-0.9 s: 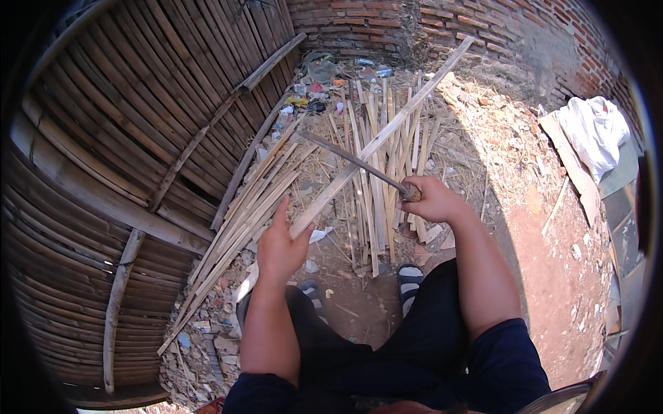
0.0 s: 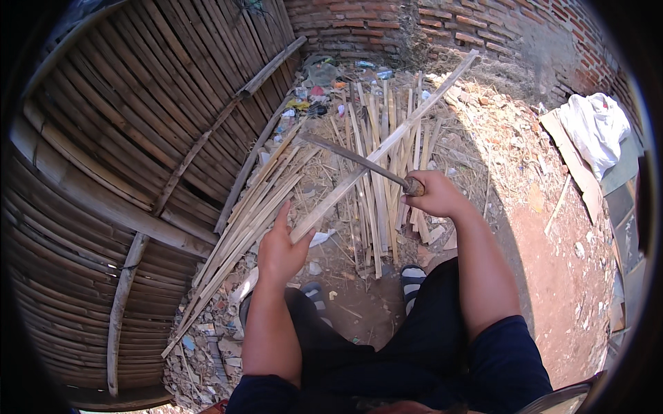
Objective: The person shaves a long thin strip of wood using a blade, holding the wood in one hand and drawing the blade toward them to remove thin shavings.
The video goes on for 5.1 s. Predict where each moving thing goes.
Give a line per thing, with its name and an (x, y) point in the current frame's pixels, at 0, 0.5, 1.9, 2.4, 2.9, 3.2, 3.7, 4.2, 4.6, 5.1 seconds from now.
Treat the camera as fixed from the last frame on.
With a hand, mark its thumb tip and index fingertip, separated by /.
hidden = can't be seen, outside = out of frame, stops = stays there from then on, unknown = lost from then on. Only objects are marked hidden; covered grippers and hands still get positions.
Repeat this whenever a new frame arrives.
machete with wooden handle: (364, 162) (346, 194) (343, 202) (385, 148) (408, 128) (350, 195) (390, 148) (410, 128) (344, 195) (435, 125)
right hand: (405, 199)/(408, 187) (395, 215)/(397, 203) (395, 223)/(398, 209) (413, 194)/(418, 182) (419, 182)/(427, 178) (397, 219)/(403, 205) (413, 194)/(420, 183) (422, 181)/(427, 177) (394, 215)/(401, 203) (424, 168)/(427, 168)

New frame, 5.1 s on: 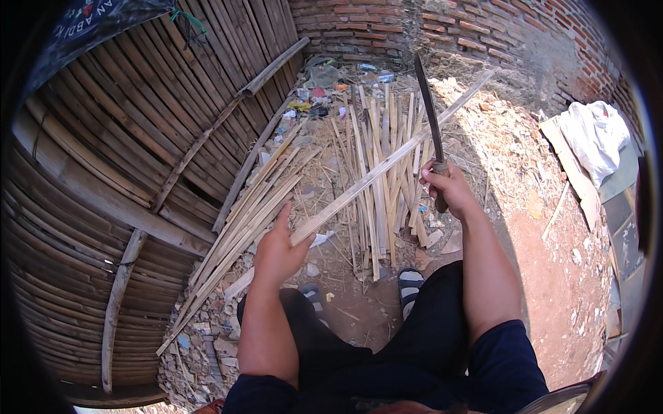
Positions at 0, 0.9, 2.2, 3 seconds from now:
long thin wood strip: (377, 173) (384, 189) (349, 182) (358, 173)
machete with wooden handle: (434, 129) (440, 127) (383, 143) (351, 183)
left hand: (313, 238)/(285, 203) (311, 251)/(289, 213) (296, 241)/(268, 206) (303, 235)/(276, 200)
right hand: (422, 173)/(425, 172) (421, 167)/(419, 162) (406, 190)/(412, 180) (395, 220)/(397, 204)

